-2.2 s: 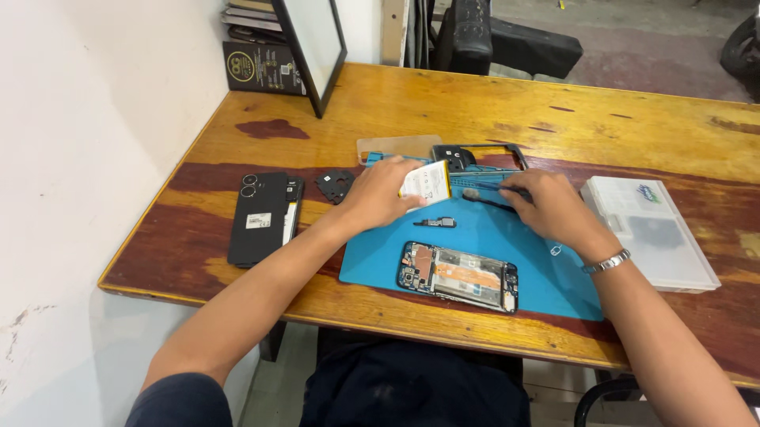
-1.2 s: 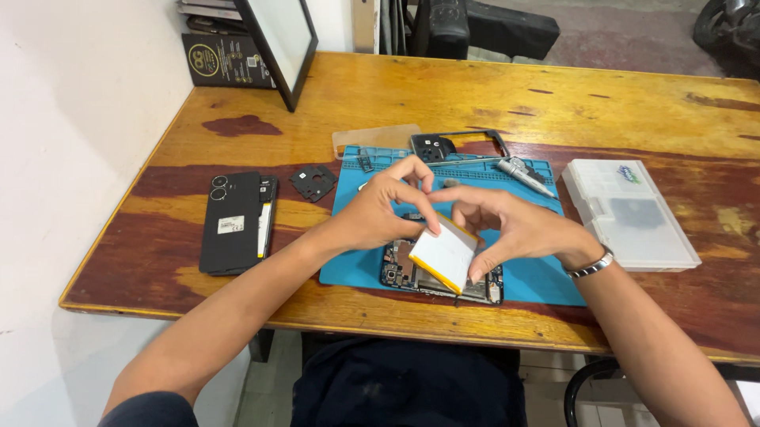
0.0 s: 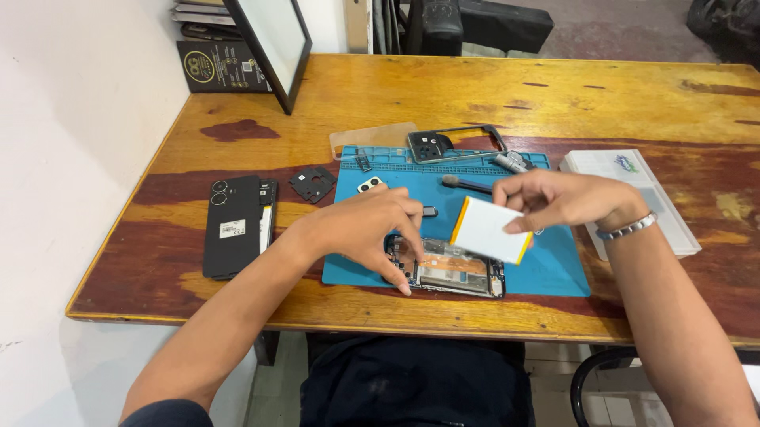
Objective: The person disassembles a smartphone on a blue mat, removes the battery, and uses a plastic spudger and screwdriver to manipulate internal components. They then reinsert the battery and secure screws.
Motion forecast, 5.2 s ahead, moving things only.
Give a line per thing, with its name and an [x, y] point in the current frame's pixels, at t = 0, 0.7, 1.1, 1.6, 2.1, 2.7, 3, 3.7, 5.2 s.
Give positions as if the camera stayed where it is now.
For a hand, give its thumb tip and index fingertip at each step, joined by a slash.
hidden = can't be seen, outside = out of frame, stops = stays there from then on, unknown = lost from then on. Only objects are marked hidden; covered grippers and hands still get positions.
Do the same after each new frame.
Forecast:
white phone battery with yellow edges: [492, 230] [490, 246] [487, 234] [498, 224] [461, 253] [460, 267] stops
left hand: [402, 298]/[414, 263] [416, 305]/[394, 264] [412, 306]/[396, 262] [435, 305]/[430, 286] [426, 299]/[434, 289] [416, 310]/[429, 243] [410, 311]/[428, 240] [401, 297]/[415, 247] [428, 299]/[422, 279]
right hand: [506, 236]/[505, 231] [502, 244]/[504, 240] [502, 236]/[497, 232] [514, 227]/[504, 222] [471, 254]/[464, 250] [473, 275]/[457, 251] [472, 277]/[450, 256] [472, 278]/[453, 250] [448, 269]/[441, 257]

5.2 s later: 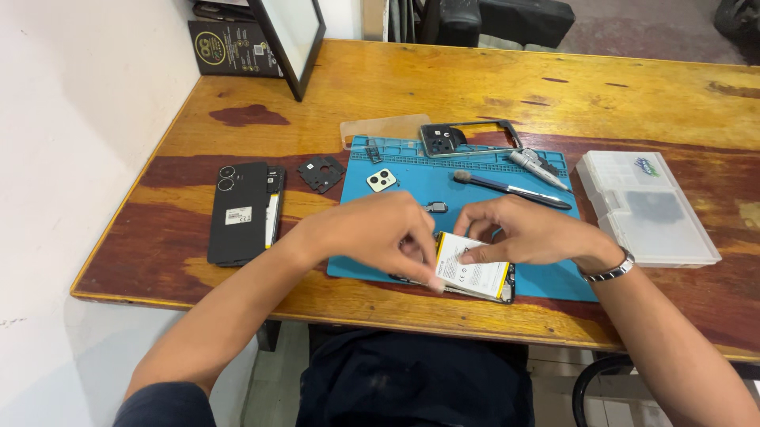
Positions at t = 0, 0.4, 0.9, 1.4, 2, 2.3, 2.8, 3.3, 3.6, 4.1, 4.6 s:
left hand: [436, 295]/[430, 275] [441, 236]/[442, 229] [430, 244]/[438, 239] [423, 275]/[438, 227] [411, 285]/[432, 225] [413, 283]/[425, 229] [415, 282]/[422, 230] [413, 273]/[425, 232] [420, 245]/[431, 234] [424, 237]/[428, 230] [421, 230]/[430, 231]
right hand: [458, 266]/[450, 253] [473, 269]/[451, 242] [470, 264]/[455, 244] [474, 275]/[455, 235] [450, 260]/[433, 241] [455, 261]/[437, 244] [450, 259]/[437, 244] [453, 264]/[427, 246] [466, 257]/[443, 239] [435, 270]/[428, 253] [439, 258]/[431, 243]

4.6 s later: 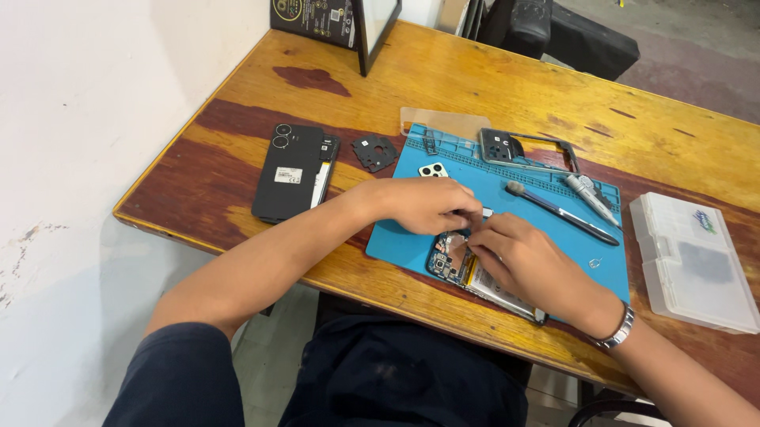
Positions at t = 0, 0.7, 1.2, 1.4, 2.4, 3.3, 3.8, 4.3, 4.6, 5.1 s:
left hand: [463, 228]/[470, 231] [461, 242]/[469, 235] [461, 241]/[468, 232] [461, 240]/[468, 231] [458, 238]/[468, 228] [468, 239]/[470, 230] [498, 323]/[519, 279] [503, 318]/[536, 275] [499, 321]/[521, 283] [463, 214]/[471, 207]
right hand: [477, 259]/[473, 243] [495, 267]/[470, 248] [493, 266]/[470, 247] [497, 263]/[471, 244] [497, 270]/[467, 243] [514, 247]/[485, 242] [575, 198]/[555, 189] [573, 197]/[556, 189] [570, 198]/[554, 191] [502, 260]/[504, 247]

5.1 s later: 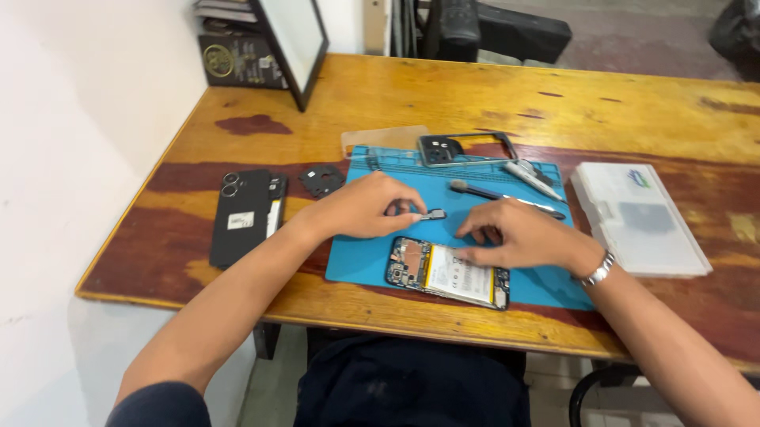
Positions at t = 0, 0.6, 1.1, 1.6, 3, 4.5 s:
small black speaker module: [429, 215] [432, 211] [431, 213] [453, 213] [491, 194] [467, 246]
left hand: [414, 221]/[422, 212] [428, 242]/[419, 222] [421, 227]/[420, 209] [446, 215]/[453, 204] [437, 286]/[470, 254] [434, 290]/[449, 230]
right hand: [461, 258]/[463, 244] [463, 273]/[463, 252] [489, 210]/[493, 205] [457, 230]/[446, 212] [490, 186]/[482, 170] [465, 256]/[460, 231]

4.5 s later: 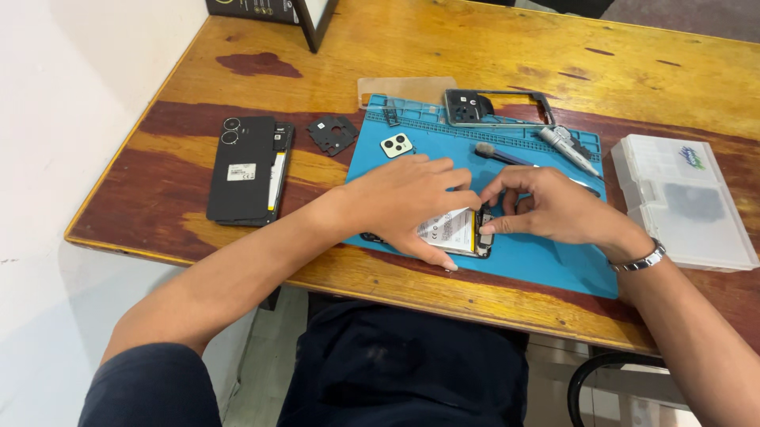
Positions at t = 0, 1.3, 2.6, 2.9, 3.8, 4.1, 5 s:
left hand: [449, 272]/[471, 208] [452, 269]/[470, 212] [453, 240]/[459, 203] [452, 240]/[460, 203] [460, 274]/[480, 230] [463, 272]/[480, 243] [469, 275]/[484, 237]
right hand: [485, 236]/[480, 209] [493, 262]/[479, 206] [489, 259]/[472, 208] [492, 263]/[469, 209] [485, 253]/[484, 218] [491, 246]/[480, 217] [561, 135]/[565, 137]

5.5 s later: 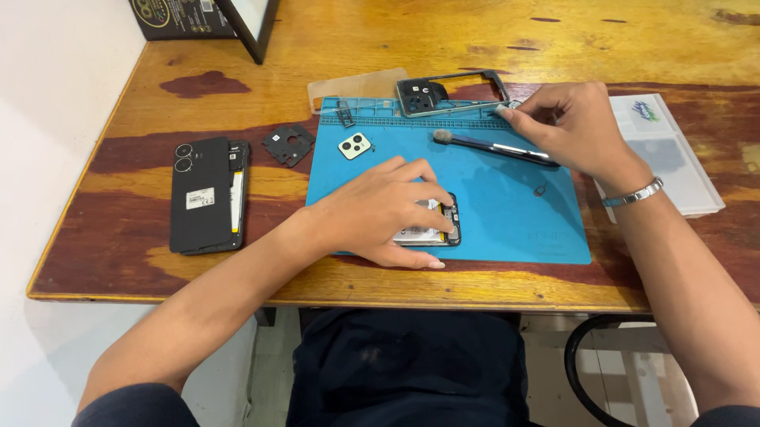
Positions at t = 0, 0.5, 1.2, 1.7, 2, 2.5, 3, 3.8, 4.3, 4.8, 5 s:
white phone battery with yellow edges: [419, 228] [419, 228] [419, 228] [419, 228] [411, 205] [407, 175] [404, 180] [400, 185] [404, 188] stops
opened smartphone chassis: [408, 225] [408, 225] [408, 225] [408, 225] [405, 207] [398, 180] [396, 185] [391, 190] [396, 193] stops
small black speaker module: [452, 222] [452, 222] [452, 222] [452, 222] [443, 201] [438, 157] [440, 159] [437, 160] [440, 165] stops
left hand: [436, 273]/[445, 237] [433, 279]/[448, 233] [425, 276]/[444, 229] [429, 266]/[427, 184] [424, 239]/[416, 172] [430, 172]/[414, 145] [425, 159]/[411, 146] [422, 152]/[409, 147] [429, 163]/[408, 156] [431, 168]/[419, 151] [434, 168]/[422, 153]
right hand: [506, 115]/[513, 116] [505, 114]/[515, 116] [479, 140]/[487, 140] [464, 270]/[447, 191] [451, 240]/[432, 176] [445, 172]/[436, 171] [451, 179]/[447, 173] [452, 184]/[437, 170] [450, 185]/[452, 184] stops

